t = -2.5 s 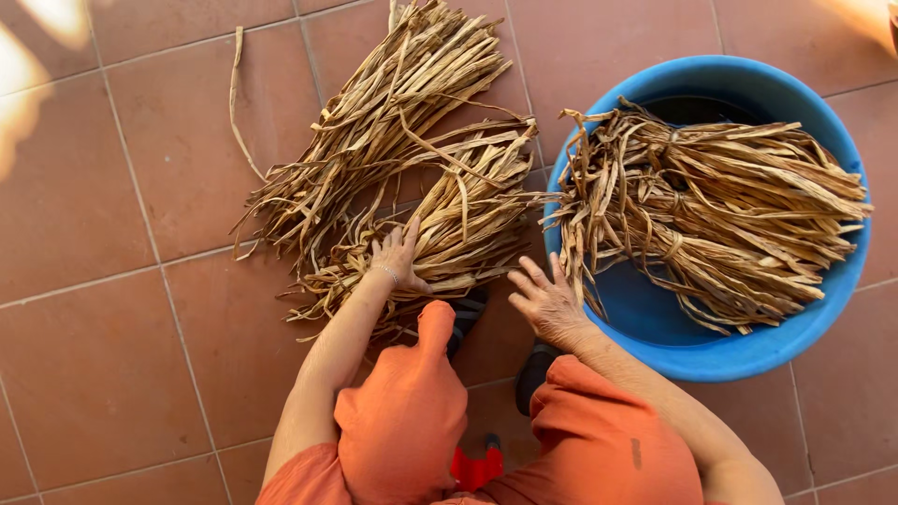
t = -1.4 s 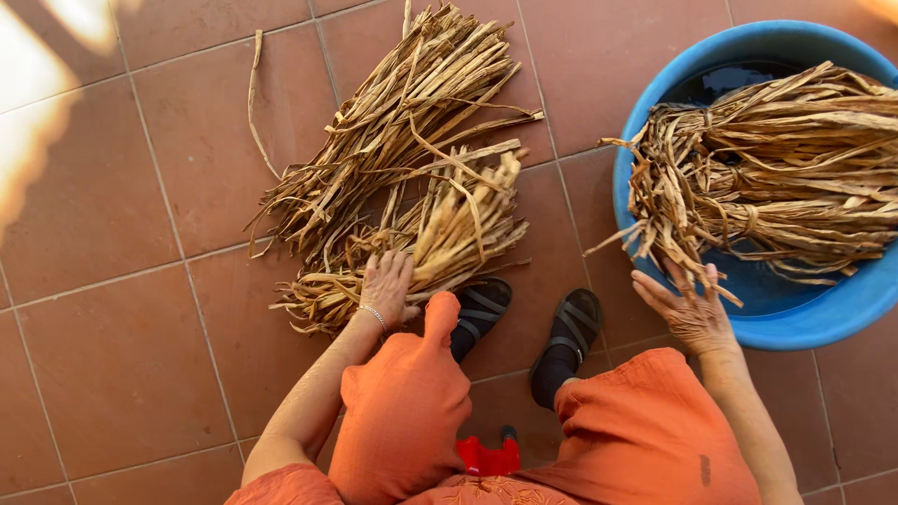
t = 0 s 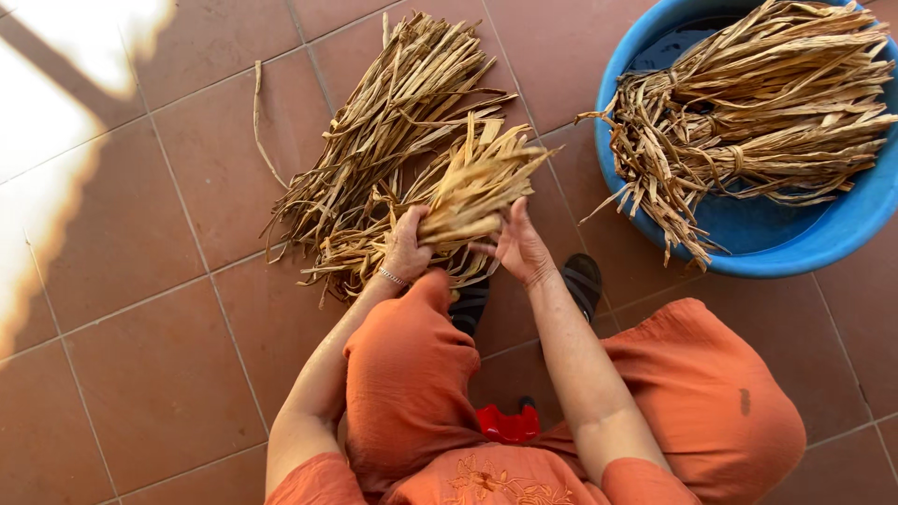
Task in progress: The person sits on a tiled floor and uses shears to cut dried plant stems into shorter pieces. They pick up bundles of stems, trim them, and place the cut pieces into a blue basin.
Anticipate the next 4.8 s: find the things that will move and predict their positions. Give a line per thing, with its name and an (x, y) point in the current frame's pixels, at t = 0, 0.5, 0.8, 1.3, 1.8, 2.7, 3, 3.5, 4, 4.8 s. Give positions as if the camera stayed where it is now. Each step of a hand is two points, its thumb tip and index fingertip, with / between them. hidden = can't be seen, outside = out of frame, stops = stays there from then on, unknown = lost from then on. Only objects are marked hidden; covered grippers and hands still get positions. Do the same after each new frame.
bunch of long dried stems: hidden (522, 165) (508, 162) (474, 166) (478, 181) (476, 192) (481, 193) (477, 183) (477, 186) (498, 207)
large bundle of dried stems: (435, 217) (394, 264) stops
left hand: (432, 239)/(429, 212) (443, 238)/(443, 188) (468, 215)/(463, 205) (475, 157)/(465, 140) (457, 158)/(461, 143) (441, 167)/(446, 162) (474, 192)/(473, 193) (477, 185)/(486, 184) (486, 201)/(491, 191) (516, 239)/(515, 216)
right hand: (523, 200)/(495, 192) (505, 192)/(509, 177) (495, 195)/(498, 177) (473, 223)/(475, 202) (486, 225)/(481, 216) (504, 215)/(501, 204) (498, 217)/(495, 208) (478, 229)/(477, 213) (482, 228)/(479, 215) (526, 203)/(521, 191)

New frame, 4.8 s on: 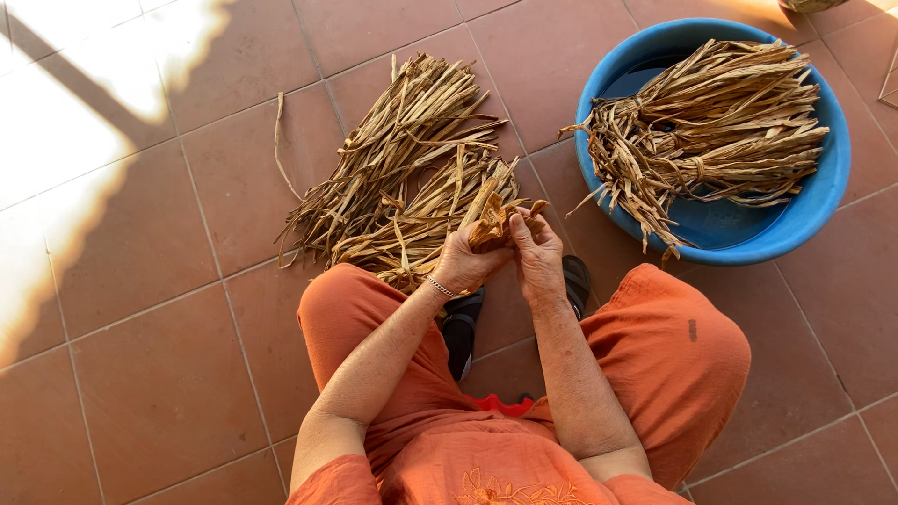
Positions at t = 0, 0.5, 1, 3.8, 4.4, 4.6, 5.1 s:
bunch of long dried stems: (494, 224) (484, 219) (508, 214) (609, 80) (422, 120) (392, 142) (507, 200)
left hand: (510, 253)/(509, 232) (487, 226)/(493, 216) (518, 233)/(510, 208) (615, 185)/(574, 46) (380, 41)/(402, 40) (335, 75)/(352, 72) (454, 185)/(492, 207)
right hand: (519, 220)/(514, 210) (515, 218)/(507, 211) (495, 240)/(497, 208) unknown

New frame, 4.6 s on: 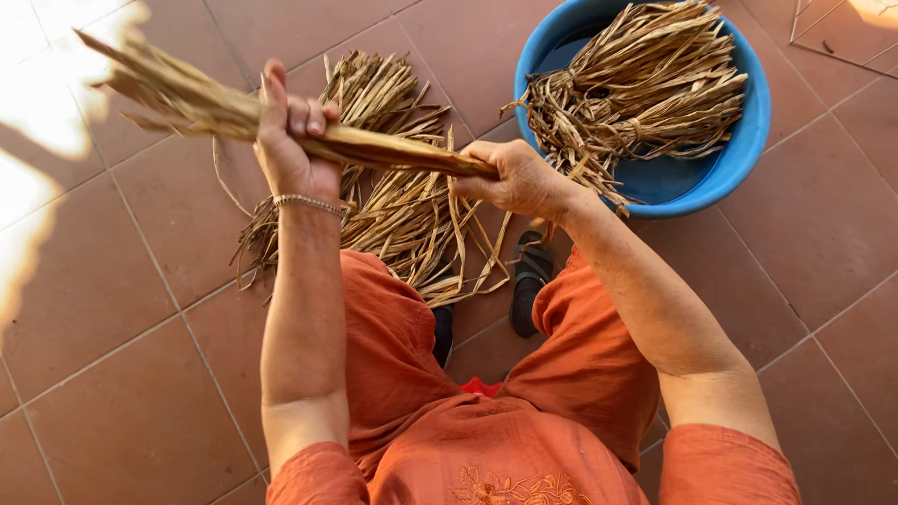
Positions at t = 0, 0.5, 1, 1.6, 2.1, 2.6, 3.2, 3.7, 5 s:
black-handled shears: hidden hidden hidden (624, 328) (620, 328) (609, 318) (594, 299) (612, 331) (587, 334)
bunch of long dried stems: (330, 140) (456, 183) (510, 207) (483, 175) (481, 166) (469, 170) (479, 230) (482, 211) (495, 212)
left hand: (261, 81)/(278, 76) (404, 178)/(445, 194) (518, 230)/(531, 173) (494, 157)/(498, 174) (482, 152)/(487, 163) (474, 173)/(481, 178) (491, 241)/(501, 233) (485, 220)/(493, 224) (508, 225)/(515, 220)
right hand: (456, 187)/(455, 176) (520, 172)/(526, 169) (509, 216)/(521, 194) (610, 341)/(634, 336) (608, 350)/(631, 334) (593, 319)/(611, 312) (616, 340)/(580, 281) (624, 370)/(598, 319) (605, 362)/(563, 334)

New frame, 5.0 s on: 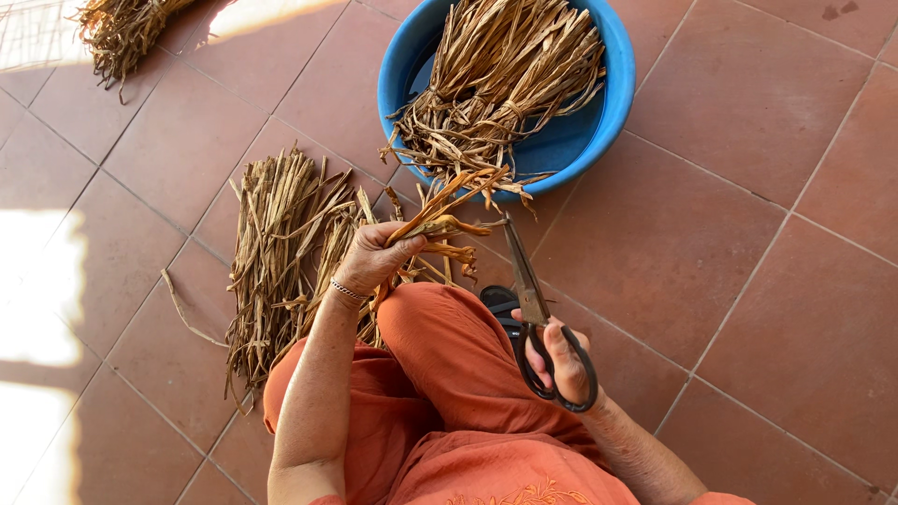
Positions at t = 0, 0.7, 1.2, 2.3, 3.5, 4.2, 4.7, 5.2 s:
black-handled shears: (533, 306) (520, 295) (552, 268) (502, 256) (516, 266) (512, 262) (504, 267) (477, 242)
bunch of long dried stems: (404, 236) (400, 230) (393, 221) (380, 234) (364, 221) (304, 176) (274, 175) (255, 178)
left hand: (420, 241)/(428, 232) (412, 235)/(421, 234) (400, 229)/(409, 227) (390, 235)/(404, 242) (386, 213)/(401, 217) (334, 151)/(354, 154) (319, 145)/(341, 148) (308, 144)/(330, 145)
right hand: (554, 325)/(517, 314) (536, 321)/(508, 293) (533, 301)/(563, 256) (540, 263)/(485, 260) (531, 281)/(503, 276) (508, 298)/(523, 246) (498, 294)/(513, 256) (472, 272)/(490, 229)

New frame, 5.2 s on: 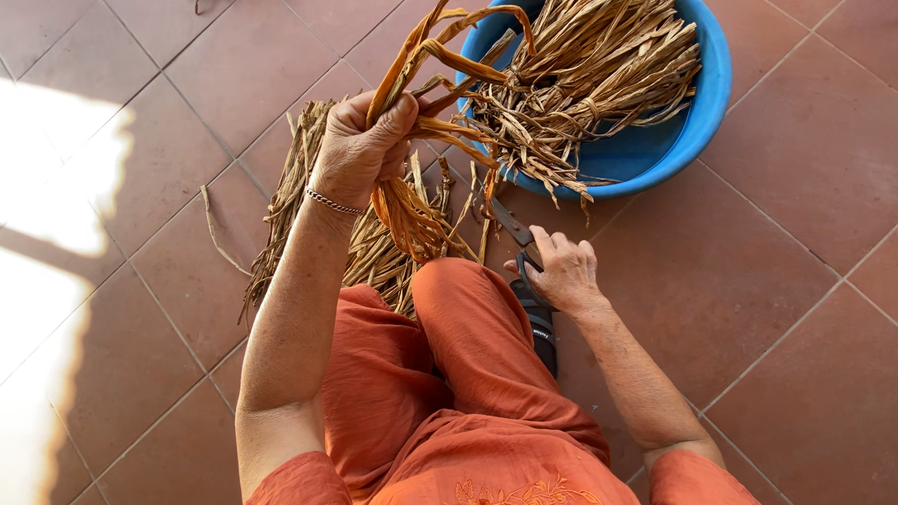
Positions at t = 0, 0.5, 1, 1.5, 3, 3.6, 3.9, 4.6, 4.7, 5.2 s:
black-handled shears: (521, 238) (580, 275) (548, 166) (455, 129) (503, 156) (490, 245) (494, 240) (531, 236) (528, 241) (524, 242)
bunch of long dried stems: (390, 126) (346, 144) (70, 359) outside (318, 469) stops
small handful of dried stems: hidden hidden hidden hidden hidden (455, 221) (468, 228) (415, 205) (430, 195) (445, 179)
left hand: (402, 102)/(421, 108) (395, 148)/(388, 89) (91, 301)/(134, 303) outside (398, 256)/(393, 250) (460, 219)/(459, 216) (469, 222)/(473, 220) (432, 208)/(427, 212) (441, 198)/(438, 201) (457, 182)/(448, 182)
right hand: (509, 268)/(536, 229) (566, 292)/(587, 282) (541, 186)/(548, 175) (438, 113)/(447, 120) (501, 165)/(498, 171) (489, 245)/(490, 247) (492, 245)/(494, 253) (533, 234)/(518, 250) (531, 239)/(516, 254) (521, 241)/(512, 254)

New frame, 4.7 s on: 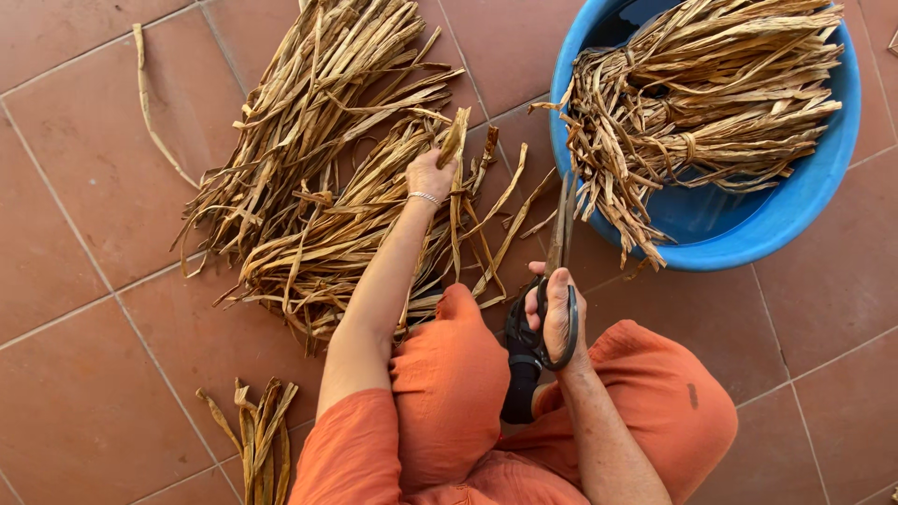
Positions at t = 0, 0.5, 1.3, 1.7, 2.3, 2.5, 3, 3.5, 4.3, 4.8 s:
black-handled shears: (556, 267) (552, 266) (538, 266) (542, 264) (543, 263) (534, 265) (520, 262) (524, 265) (548, 267) (571, 274)
small handful of dried stems: (449, 147) (473, 137) (500, 212) (481, 220) (432, 164) (437, 164) (473, 208) (478, 213) (468, 177) (511, 215)
left hand: (461, 157)/(455, 158) (486, 148)/(475, 141) (515, 212)/(514, 217) (492, 213)/(491, 220) (441, 171)/(429, 165) (444, 171)/(433, 164) (492, 209)/(492, 206) (494, 216)/(495, 216) (476, 196)/(466, 186) (518, 235)/(499, 213)
right hand: (565, 272)/(534, 269) (554, 270)/(530, 268) (534, 272)/(530, 262) (542, 269)/(528, 272) (542, 270)/(523, 272) (533, 269)/(517, 273) (520, 264)/(512, 262) (522, 268)/(516, 276) (547, 271)/(527, 278) (573, 278)/(547, 282)

